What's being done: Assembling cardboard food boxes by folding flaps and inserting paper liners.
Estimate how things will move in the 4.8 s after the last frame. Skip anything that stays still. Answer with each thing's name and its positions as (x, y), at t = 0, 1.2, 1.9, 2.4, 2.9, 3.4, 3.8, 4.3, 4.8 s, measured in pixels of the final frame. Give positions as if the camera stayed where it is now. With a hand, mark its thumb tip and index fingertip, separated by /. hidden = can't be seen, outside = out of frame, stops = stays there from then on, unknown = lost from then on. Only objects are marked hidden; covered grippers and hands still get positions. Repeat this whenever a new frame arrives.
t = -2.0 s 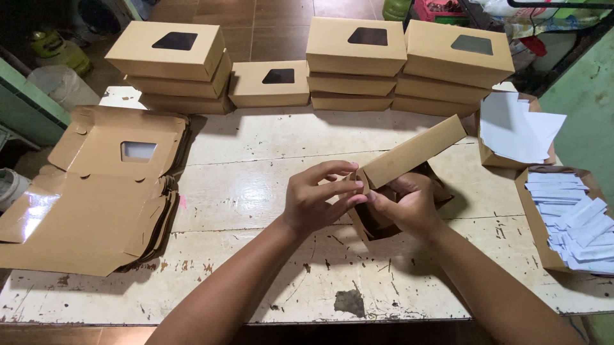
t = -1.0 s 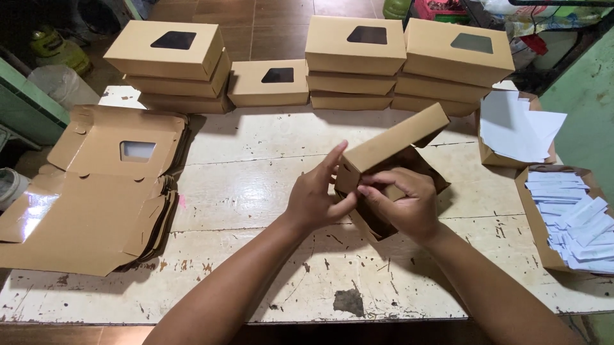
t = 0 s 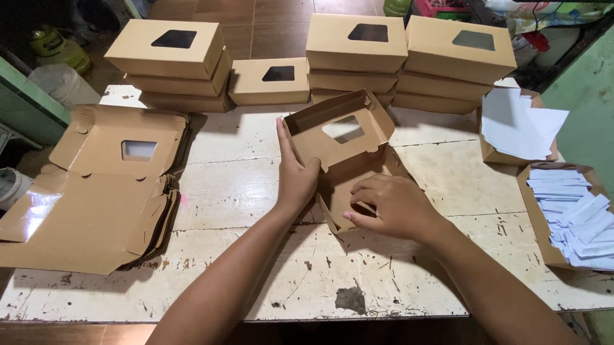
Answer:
brown cardboard box with window lid: (345, 161) (336, 162) (336, 156) (338, 158) (329, 165) (323, 162) (325, 162) (328, 164) (338, 167)
white paper liner sheet: hidden (506, 118) (325, 186) (330, 200) (350, 203) stops
small folded white paper strip: hidden hidden hidden hidden hidden hidden (545, 179) (558, 170) (443, 161)
left hand: (317, 166)/(276, 115) (303, 157)/(274, 111) (296, 153)/(275, 99) (294, 153)/(278, 99) (298, 154)/(282, 104) (295, 149)/(280, 102) (298, 149)/(282, 101) (299, 149)/(283, 102) (296, 156)/(279, 101)
right hand: (349, 214)/(354, 204) (510, 122)/(504, 120) (361, 196)/(350, 197) (346, 233)/(339, 218) (498, 146)/(493, 152) (555, 197)/(542, 173) (540, 180)/(531, 179) (566, 173)/(554, 173) (439, 155)/(437, 157)

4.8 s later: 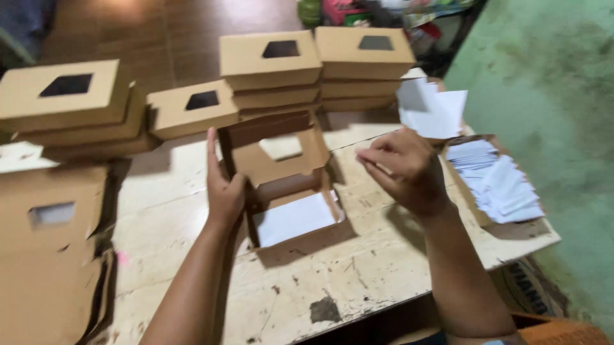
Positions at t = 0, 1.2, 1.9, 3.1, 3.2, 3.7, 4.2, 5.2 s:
brown cardboard box with window lid: (280, 182) (291, 178) (282, 176) (281, 187) (281, 187) (281, 186) (290, 176) (294, 176)
small folded white paper strip: (366, 159) (286, 224) (286, 224) hidden hidden hidden hidden hidden
left hand: (235, 181)/(203, 130) (245, 175)/(215, 128) (226, 175)/(231, 146) (251, 233)/(255, 180) (250, 234)/(257, 180) (247, 237)/(252, 162) (252, 218)/(249, 210) (254, 214)/(252, 211)
right hand: (364, 154)/(363, 156) (329, 155)/(343, 129) (331, 167)/(328, 155) (328, 207)/(305, 167) (326, 205)/(299, 167) (305, 214)/(283, 176) (294, 211)/(284, 175) (287, 213)/(281, 180)

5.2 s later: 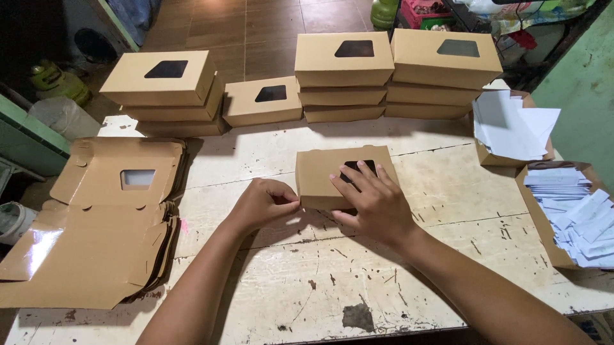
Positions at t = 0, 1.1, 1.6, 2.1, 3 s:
brown cardboard box with window lid: (343, 177) (333, 182) (332, 200) (327, 203) (357, 160)
left hand: (299, 207)/(298, 204) (300, 193)/(287, 148) (294, 195)/(297, 172) (294, 194)/(295, 183) (275, 176)/(288, 155)
right hand: (331, 212)/(331, 179) (330, 209)/(324, 178) (354, 188)/(361, 157) (351, 188)/(358, 170) (374, 198)/(365, 135)

